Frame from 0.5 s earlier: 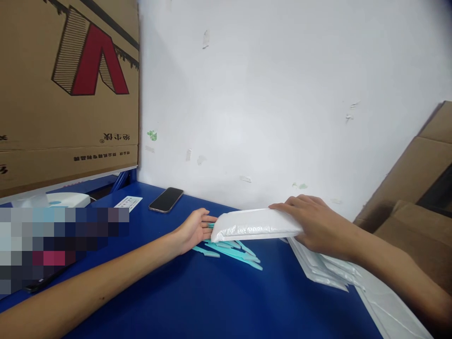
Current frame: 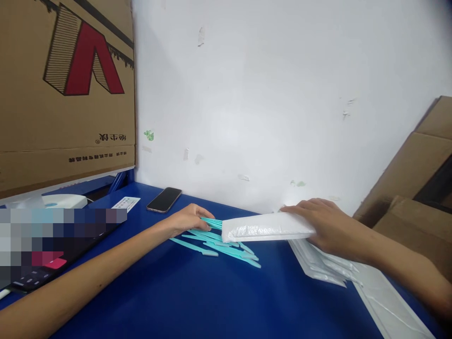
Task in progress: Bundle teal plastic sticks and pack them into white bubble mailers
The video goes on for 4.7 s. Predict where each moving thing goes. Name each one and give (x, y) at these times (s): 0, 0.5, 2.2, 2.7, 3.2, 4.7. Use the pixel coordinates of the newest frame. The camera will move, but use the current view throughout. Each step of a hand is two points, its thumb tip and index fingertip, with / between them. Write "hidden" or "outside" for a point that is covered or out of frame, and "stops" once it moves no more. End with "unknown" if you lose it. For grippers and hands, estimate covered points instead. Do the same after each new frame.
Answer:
white bubble mailer: (268, 227) (274, 233) hidden hidden (396, 307) (396, 307)
bunch of teal plastic sticks: (213, 224) (214, 227) (233, 230) stops
left hand: (213, 229)/(216, 220) (207, 227)/(209, 221) (215, 227)/(219, 226) (215, 227)/(218, 227) (215, 226)/(218, 224) (218, 228)/(219, 230)

